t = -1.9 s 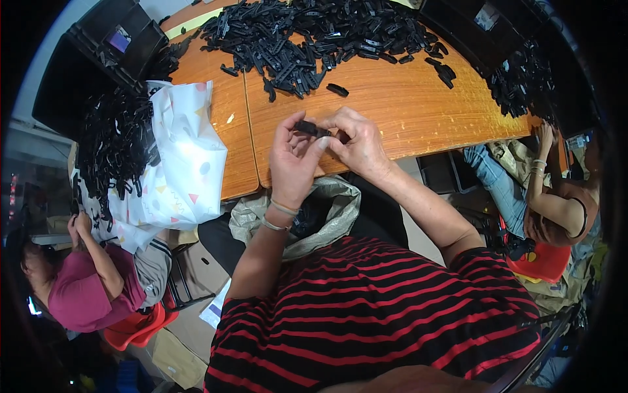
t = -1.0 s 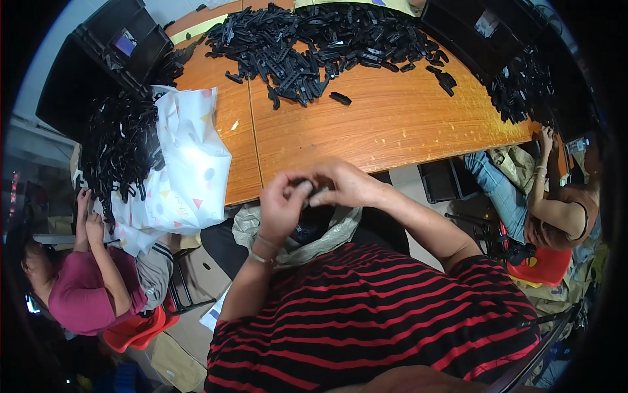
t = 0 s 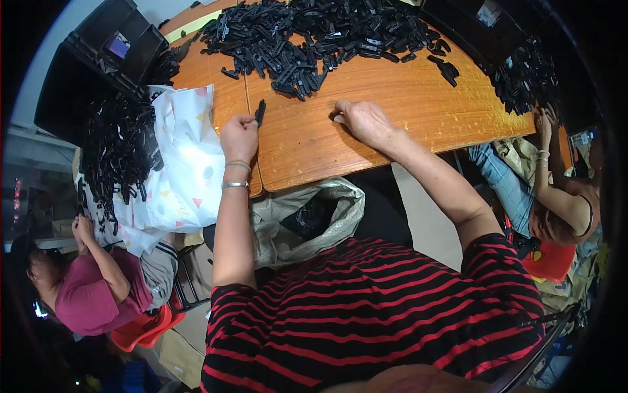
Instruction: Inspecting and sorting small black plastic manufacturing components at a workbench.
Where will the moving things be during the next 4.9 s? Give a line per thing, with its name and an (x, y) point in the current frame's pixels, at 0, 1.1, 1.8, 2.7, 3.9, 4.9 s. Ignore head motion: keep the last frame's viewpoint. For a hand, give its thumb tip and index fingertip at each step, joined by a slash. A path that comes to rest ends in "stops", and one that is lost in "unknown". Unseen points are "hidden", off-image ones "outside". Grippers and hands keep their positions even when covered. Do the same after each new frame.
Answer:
black plastic clip base: (260, 112) (286, 122) (288, 122) (298, 184) hidden hidden
black plastic clip lever: (336, 116) (306, 119) (298, 120) (306, 185) hidden hidden
left hand: (256, 120)/(253, 118) (300, 125)/(301, 116) (305, 127)/(295, 108) (282, 125)/(281, 117) (298, 113)/(293, 94) (266, 98)/(257, 78)
right hand: (337, 117)/(340, 111) (310, 124)/(309, 114) (311, 127)/(307, 112) (305, 196)/(309, 180) (340, 79)/(334, 70) (281, 97)/(272, 77)

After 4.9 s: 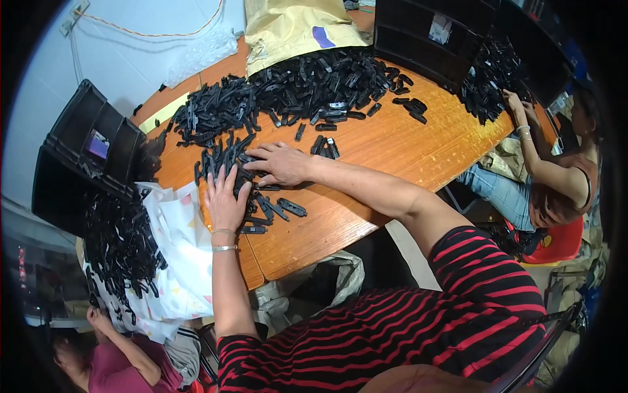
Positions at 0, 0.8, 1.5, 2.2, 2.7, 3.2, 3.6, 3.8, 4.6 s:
black plastic clip base: hidden hidden (271, 224) (266, 233) (293, 232) (280, 233) (277, 238) (278, 241) (283, 251)
black plastic clip lever: hidden hidden (329, 175) (319, 219) (297, 229) (295, 217) (292, 235) (292, 237) (287, 248)
left hand: (246, 186)/(233, 167) (235, 196)/(227, 183) (269, 226)/(264, 216) (266, 239)/(261, 233) (301, 237)/(285, 220) (284, 237)/(272, 220) (289, 243)/(276, 228) (290, 245)/(277, 231) (297, 254)/(290, 245)
right hand: (259, 184)/(246, 164) (306, 148)/(297, 137) (335, 175)/(328, 170) (323, 223)/(322, 214) (301, 236)/(301, 224) (300, 227)/(298, 214) (299, 242)/(296, 230) (300, 243)/(295, 233) (297, 260)/(297, 241)

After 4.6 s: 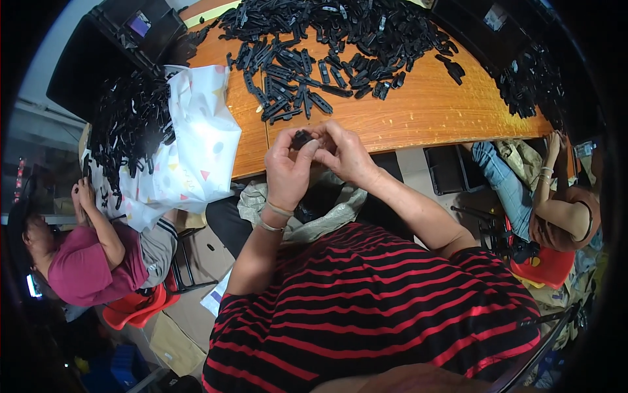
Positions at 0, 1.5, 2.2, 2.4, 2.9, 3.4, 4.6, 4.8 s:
black plastic clip: hidden (304, 114) (297, 128) (297, 126) hidden hidden hidden hidden
black plastic clip base: hidden hidden hidden hidden (321, 104) (321, 104) (322, 117) (309, 118)
black plastic clip lever: hidden hidden hidden hidden hidden (353, 92) (334, 105) (331, 110)
left hand: (315, 143)/(311, 133) (307, 121)/(300, 106) (305, 127)/(296, 112) (305, 129)/(297, 116) (302, 172)/(301, 165) (302, 111)/(309, 105) (333, 122)/(323, 102) (322, 122)/(315, 109)
right hand: (311, 154)/(317, 136) (319, 117)/(323, 106) (311, 129)/(316, 111) (306, 139)/(311, 119) (339, 134)/(343, 128) (357, 93)/(353, 86) (336, 112)/(337, 100) (333, 117)/(334, 105)

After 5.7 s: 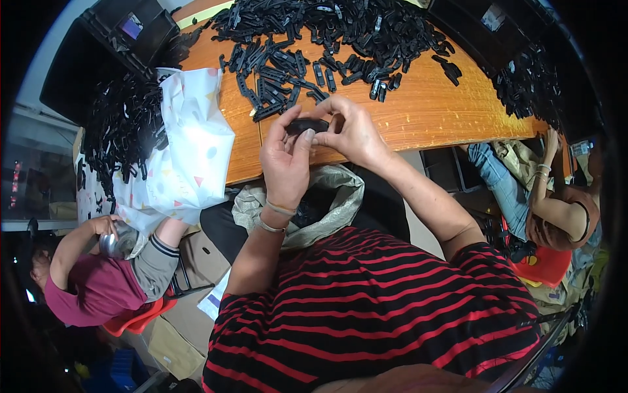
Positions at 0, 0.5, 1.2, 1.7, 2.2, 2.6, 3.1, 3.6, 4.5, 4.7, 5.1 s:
black plastic clip base: (305, 127) (297, 138) hidden hidden hidden hidden hidden hidden hidden hidden hidden
black plastic clip lever: (314, 125) (306, 137) hidden hidden hidden hidden hidden hidden hidden hidden hidden
black plastic clip base: hidden hidden hidden (317, 112) (307, 105) (305, 108) (306, 115) (298, 168) hidden hidden hidden
black plastic clip lever: hidden hidden (346, 74) (349, 92) (325, 105) (317, 109) (317, 115) (306, 167) hidden hidden hidden
black plastic clip base: hidden hidden hidden hidden hidden hidden hidden (311, 105) (312, 108) (321, 105) (323, 122)
black plastic clip lever: hidden hidden hidden hidden hidden hidden hidden hidden (344, 80) (348, 84) (341, 107)
left hand: (311, 132)/(299, 106) (302, 142)/(293, 121) (313, 115)/(316, 102) (311, 112)/(309, 105) (314, 111)/(310, 94) (312, 115)/(307, 97) (314, 124)/(306, 102) (305, 165)/(305, 159) (318, 105)/(304, 99) (323, 111)/(311, 107) (324, 117)/(321, 109)
right hand: (315, 134)/(318, 119) (306, 149)/(320, 133) (341, 81)/(353, 76) (352, 94)/(358, 89) (329, 113)/(334, 104) (321, 117)/(325, 106) (317, 127)/(321, 108) (312, 168)/(318, 150) (345, 83)/(351, 76) (347, 91)/(358, 84) (342, 116)/(345, 101)

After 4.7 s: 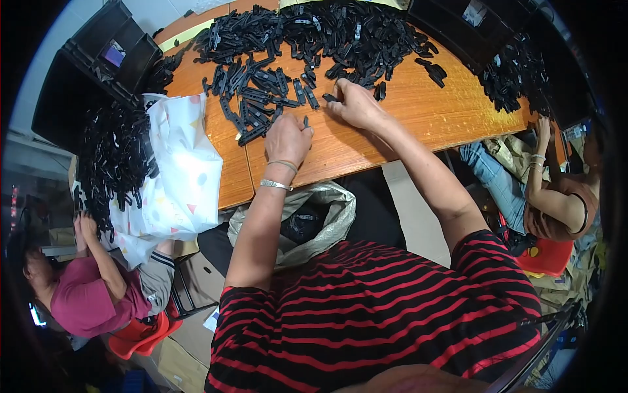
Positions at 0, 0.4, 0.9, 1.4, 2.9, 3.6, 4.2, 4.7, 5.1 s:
black plastic clip base: (305, 123) (308, 141) (294, 130) (295, 139) hidden hidden hidden hidden hidden
black plastic clip lever: (331, 98) (325, 124) (307, 127) (305, 136) hidden hidden hidden hidden hidden
black plastic clip base: hidden hidden hidden (251, 136) hidden (277, 147) (278, 146) (280, 151) (279, 156)
black plastic clip lever: hidden hidden hidden hidden (318, 145) (298, 142) (293, 141) (288, 148) (287, 155)
left hand: (308, 128)/(297, 125) (309, 135)/(306, 127) (300, 133)/(295, 118) (304, 143)/(294, 122) (255, 145)/(254, 140) (287, 151)/(283, 139) (288, 152)/(283, 136) (291, 155)/(283, 137) (288, 157)/(282, 146)
right hand: (331, 105)/(341, 97) (326, 133)/(328, 117) (312, 134)/(310, 121) (304, 148)/(308, 131) (325, 148)/(313, 138) (301, 148)/(302, 136) (300, 146)/(296, 132) (296, 155)/(293, 138) (289, 165)/(293, 148)

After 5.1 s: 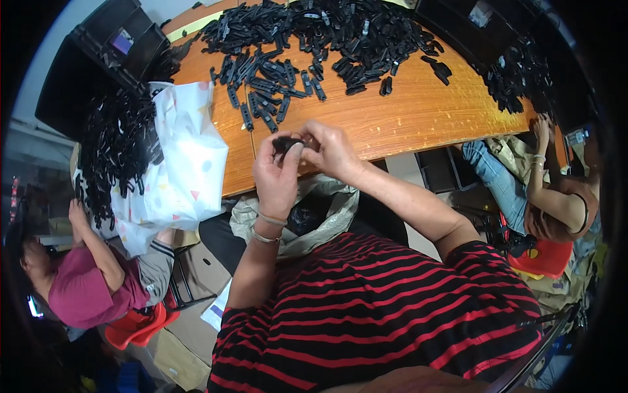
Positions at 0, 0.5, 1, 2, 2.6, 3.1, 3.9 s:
black plastic clip base: (269, 121) (269, 121) (271, 129) (279, 135) (277, 138) (278, 145) (295, 194)
black plastic clip lever: (355, 89) (357, 91) (343, 110) (292, 130) (286, 133) (288, 143) (300, 197)
left hand: (295, 145)/(290, 135) (291, 188)/(288, 178) (264, 126)/(269, 118) (293, 140)/(287, 125) (293, 145)/(279, 125) (291, 148)/(282, 136) (305, 195)/(298, 174)
right hand: (295, 153)/(300, 137) (359, 98)/(357, 89) (348, 114)/(344, 102) (300, 137)/(298, 122) (298, 142)/(292, 124) (293, 151)/(293, 135) (385, 81)/(391, 75)

